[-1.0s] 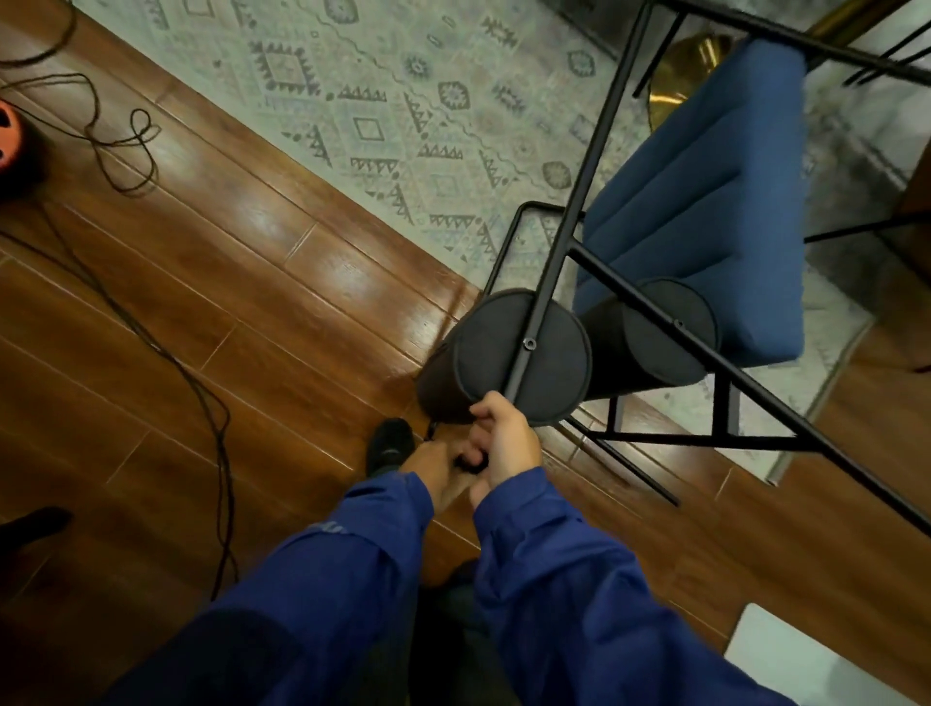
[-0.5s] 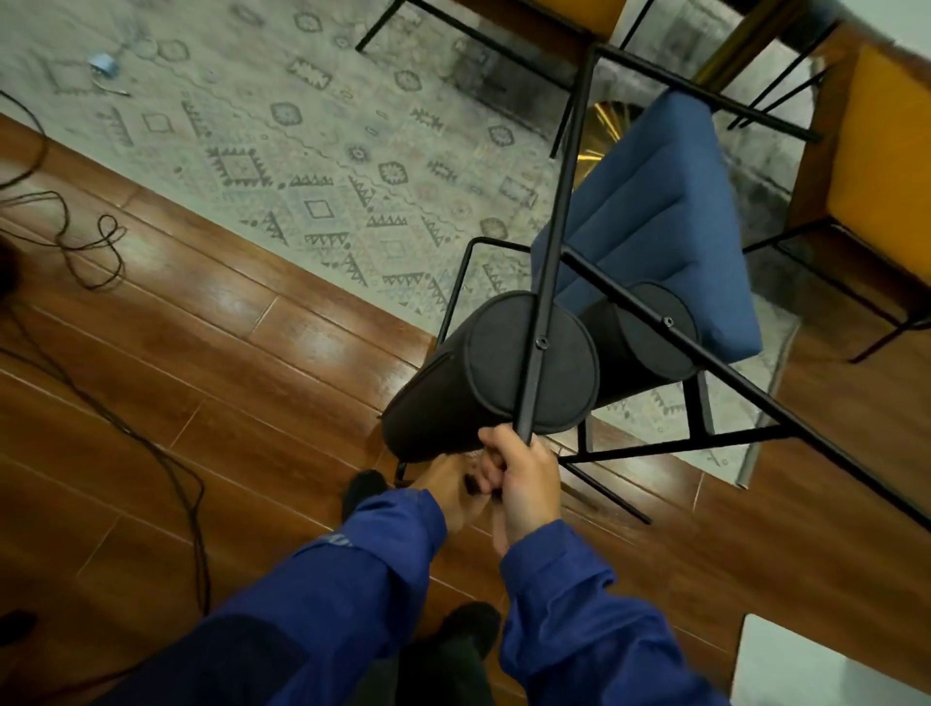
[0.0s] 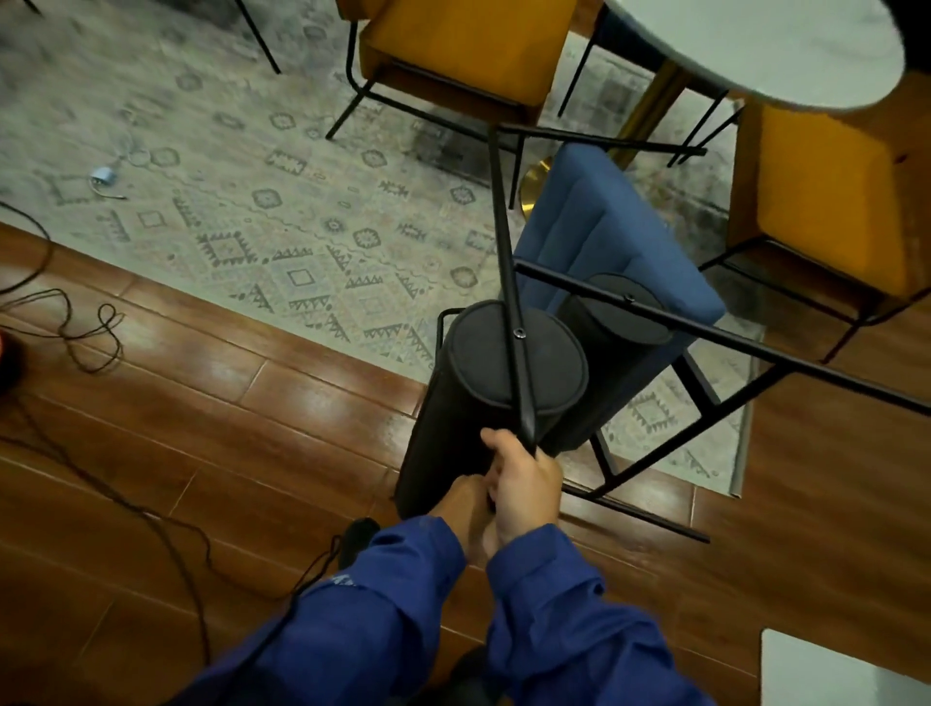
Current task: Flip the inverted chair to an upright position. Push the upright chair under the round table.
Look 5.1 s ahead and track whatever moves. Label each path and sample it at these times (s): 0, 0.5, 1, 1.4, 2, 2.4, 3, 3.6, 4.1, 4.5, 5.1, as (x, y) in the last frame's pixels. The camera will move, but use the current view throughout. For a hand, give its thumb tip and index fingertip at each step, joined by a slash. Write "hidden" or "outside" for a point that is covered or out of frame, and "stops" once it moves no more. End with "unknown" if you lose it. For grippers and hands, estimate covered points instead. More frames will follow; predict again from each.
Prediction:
blue chair with black bolster backrest: (582, 328) (666, 328) (681, 342) (771, 363) (813, 484) (809, 531) (791, 544) (802, 533) (773, 486) (741, 476) (725, 418)
right hand: (482, 432)/(490, 456) (624, 389)/(670, 436) (647, 435)/(660, 492) (768, 497)/(802, 560) (808, 680)/outside outside outside outside outside (912, 573)/(899, 581) (907, 488)/(886, 496)

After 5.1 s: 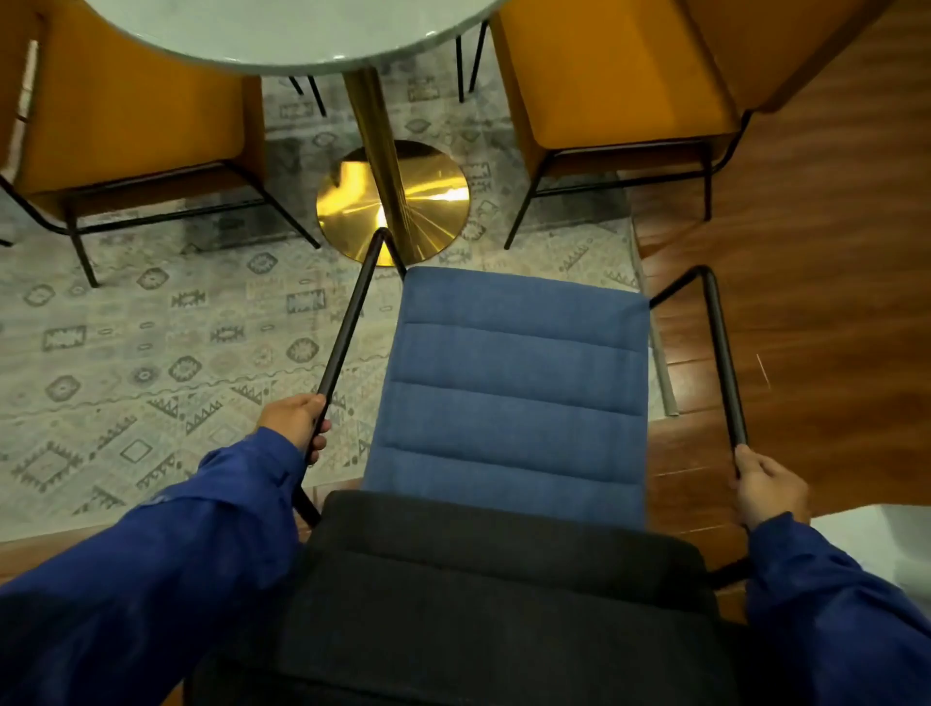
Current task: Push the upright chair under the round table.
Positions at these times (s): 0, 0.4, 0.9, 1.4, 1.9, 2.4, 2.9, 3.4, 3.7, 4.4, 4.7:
blue chair with black bolster backrest: (506, 480) (432, 425) (393, 403) (377, 441) (389, 460) (391, 434) (368, 317) (364, 272) (370, 278) (382, 272) (385, 273)
left hand: (319, 401)/(330, 401) (227, 384)/(238, 381) (191, 394)/(188, 373) (323, 457)/(321, 453) (408, 699)/(407, 644) (409, 677)/(374, 683) (394, 487)/(359, 489) (392, 427)/(366, 430) (392, 433)/(371, 436) (354, 426)/(334, 435) (350, 427)/(329, 435)
right hand: (739, 450)/(729, 459) (627, 348)/(620, 357) (576, 343)/(581, 315) (519, 432)/(493, 408) (465, 676)/(471, 631) (470, 671)/(497, 639) (453, 474)/(480, 467) (453, 415)/(479, 413) (458, 427)/(483, 423) (522, 408)/(541, 405) (519, 409)/(531, 402)

